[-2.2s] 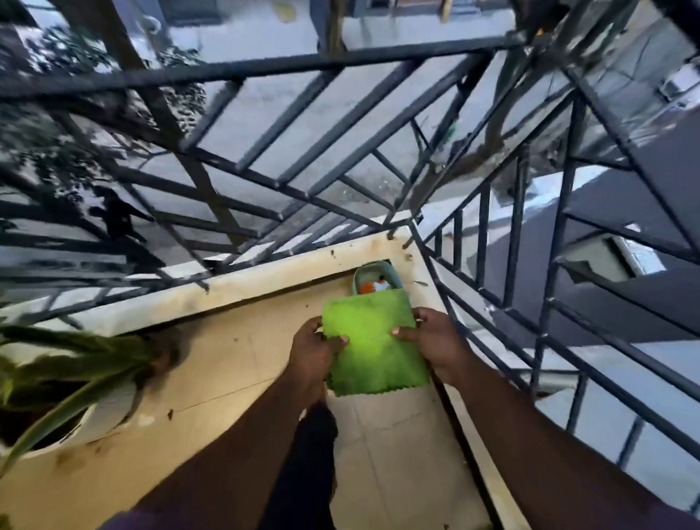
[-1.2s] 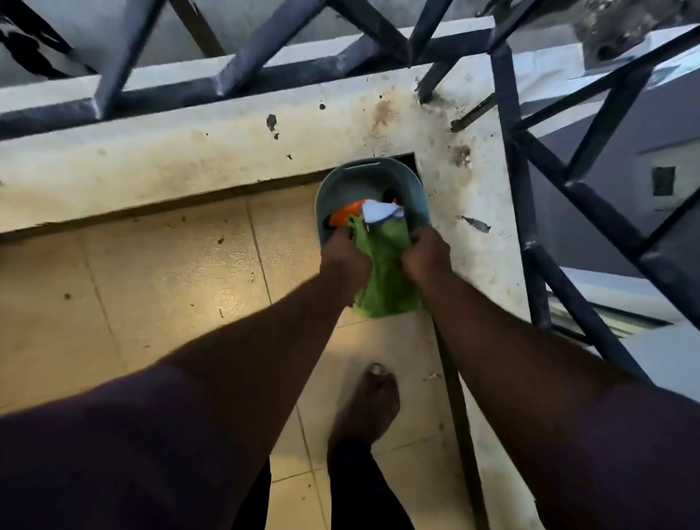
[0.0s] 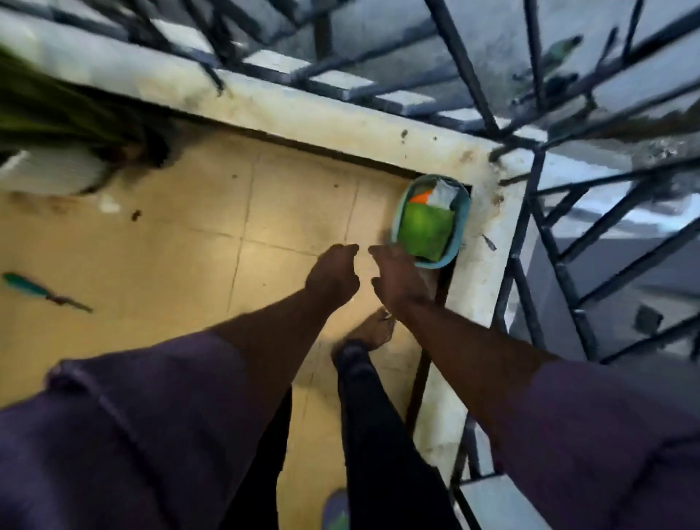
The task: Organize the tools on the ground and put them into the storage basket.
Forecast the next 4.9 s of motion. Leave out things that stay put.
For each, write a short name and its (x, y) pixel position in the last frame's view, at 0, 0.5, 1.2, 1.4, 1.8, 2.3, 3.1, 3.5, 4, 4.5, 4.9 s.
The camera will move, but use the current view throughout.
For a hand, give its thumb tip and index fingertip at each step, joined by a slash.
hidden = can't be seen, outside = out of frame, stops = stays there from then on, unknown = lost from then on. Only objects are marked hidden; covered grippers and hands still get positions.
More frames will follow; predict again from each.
left hand: (351, 275)/(352, 243) outside outside outside outside outside unknown
right hand: (380, 277)/(372, 246) outside outside outside outside outside outside unknown

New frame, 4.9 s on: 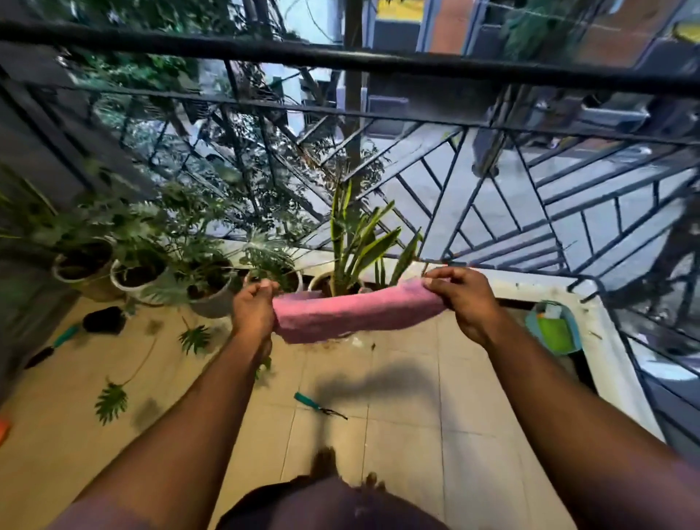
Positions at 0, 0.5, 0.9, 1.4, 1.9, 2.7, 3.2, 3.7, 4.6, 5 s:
pink cloth: (359, 311) (386, 305) (395, 292) (435, 253) (608, 284) (671, 260) (585, 308) (574, 312) (591, 296) hidden
left hand: (268, 282)/(281, 285) (333, 307)/(335, 306) (350, 277)/(346, 281) (447, 272)/(442, 269) (588, 254)/(602, 264) (634, 263)/(628, 272) (568, 314)/(566, 310) (568, 313)/(553, 318) (454, 339)/(434, 327) (269, 415)/(243, 409)
right hand: (423, 286)/(425, 278) (439, 317)/(438, 306) (440, 288)/(443, 284) (465, 254)/(426, 251) (628, 277)/(606, 280) (677, 292)/(682, 285) (584, 327)/(584, 319) (567, 331)/(572, 318) (465, 337)/(449, 321) (273, 385)/(259, 371)

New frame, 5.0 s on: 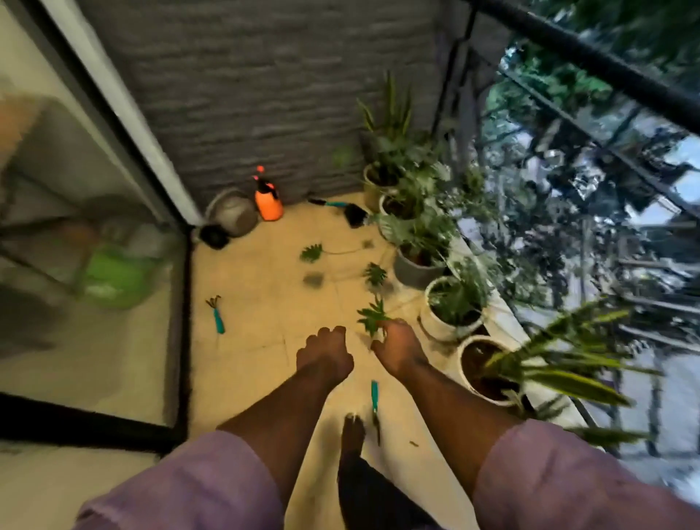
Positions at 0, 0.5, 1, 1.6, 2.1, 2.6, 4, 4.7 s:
small black plastic pot: (354, 215) (354, 215) (354, 215) (354, 215) (328, 214) (243, 239) (317, 222) (500, 457)
small black plastic pot: (214, 236) (214, 236) (214, 236) (214, 236) (214, 236) (214, 236) (276, 205) (441, 374)
left hand: (347, 353)/(343, 330) (286, 206)/(279, 198) (299, 154)/(296, 152) (319, 207)/(317, 206) (288, 229)/(285, 229) (223, 241)/(210, 237) (276, 205)/(285, 205) (440, 409)/(444, 404)
right hand: (370, 343)/(375, 326) (313, 204)/(317, 197) (313, 159)/(319, 159) (339, 204)/(345, 208) (320, 209)/(322, 210) (241, 231)/(242, 234) (296, 212)/(299, 212) (489, 452)/(482, 454)

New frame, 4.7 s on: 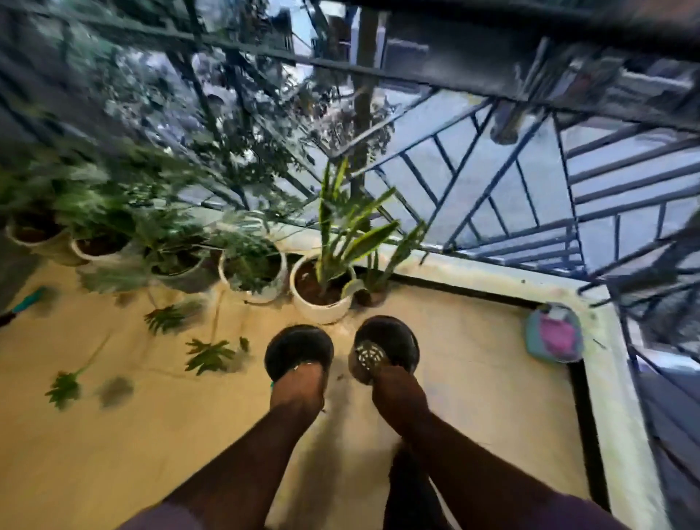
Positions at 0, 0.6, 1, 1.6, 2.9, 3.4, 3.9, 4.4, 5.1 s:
small black plastic pot: (384, 349) (461, 298) (442, 301) (435, 295) stops
small black plastic pot: (299, 353) (419, 294) (405, 292) stops
teal-handled weeder: hidden (291, 389) (291, 389) (291, 389) (291, 389) (291, 396) (286, 382) (404, 346) (606, 348)
left hand: (324, 392)/(322, 381) (435, 301)/(431, 303) (416, 299)/(414, 302) (410, 316)/(407, 301) (250, 431)/(247, 431) (268, 441)/(265, 436) (270, 414)/(264, 406) (375, 374)/(369, 366) (579, 347)/(572, 343)
right hand: (377, 376)/(375, 376) (465, 306)/(459, 308) (443, 308)/(438, 310) (441, 309)/(438, 301) (275, 413)/(272, 403) (287, 407)/(292, 393) (287, 387)/(286, 381) (393, 349)/(401, 347) (598, 343)/(600, 346)

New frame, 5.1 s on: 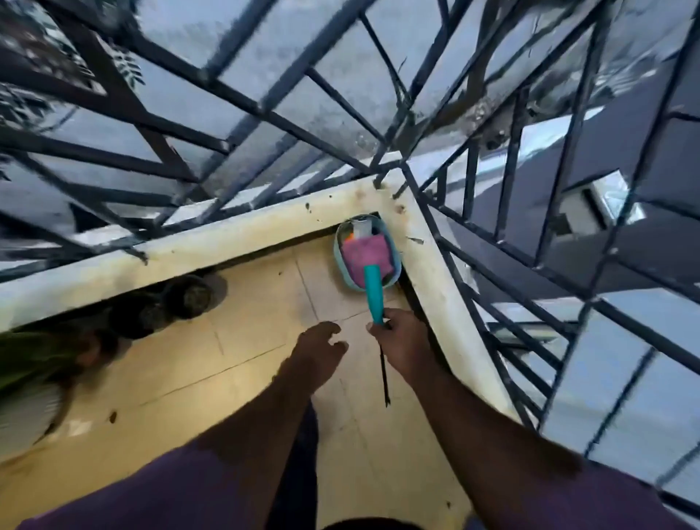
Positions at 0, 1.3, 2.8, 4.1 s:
teal-handled weeder: (378, 326) (369, 245) hidden hidden
left hand: (345, 342)/(339, 330) (349, 299)/(329, 283) unknown
right hand: (366, 323)/(376, 315) (368, 270)/(370, 267) unknown

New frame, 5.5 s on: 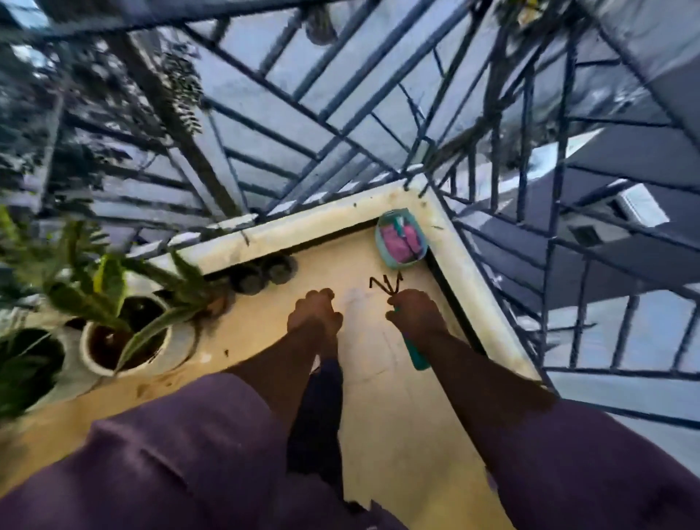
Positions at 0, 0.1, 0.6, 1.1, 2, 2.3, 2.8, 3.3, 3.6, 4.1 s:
teal-handled hand rake: (402, 320) (422, 279) (413, 235) (398, 235) hidden hidden hidden hidden hidden hidden
left hand: (340, 314)/(332, 293) (368, 280)/(362, 265) (388, 242)/(383, 236) (383, 250)/(378, 243) (116, 479)/(77, 469) outside outside outside outside outside
right hand: (388, 313)/(388, 300) (407, 280)/(408, 270) (407, 238)/(406, 239) (397, 240)/(393, 237) (107, 462)/(90, 445) outside outside outside outside outside

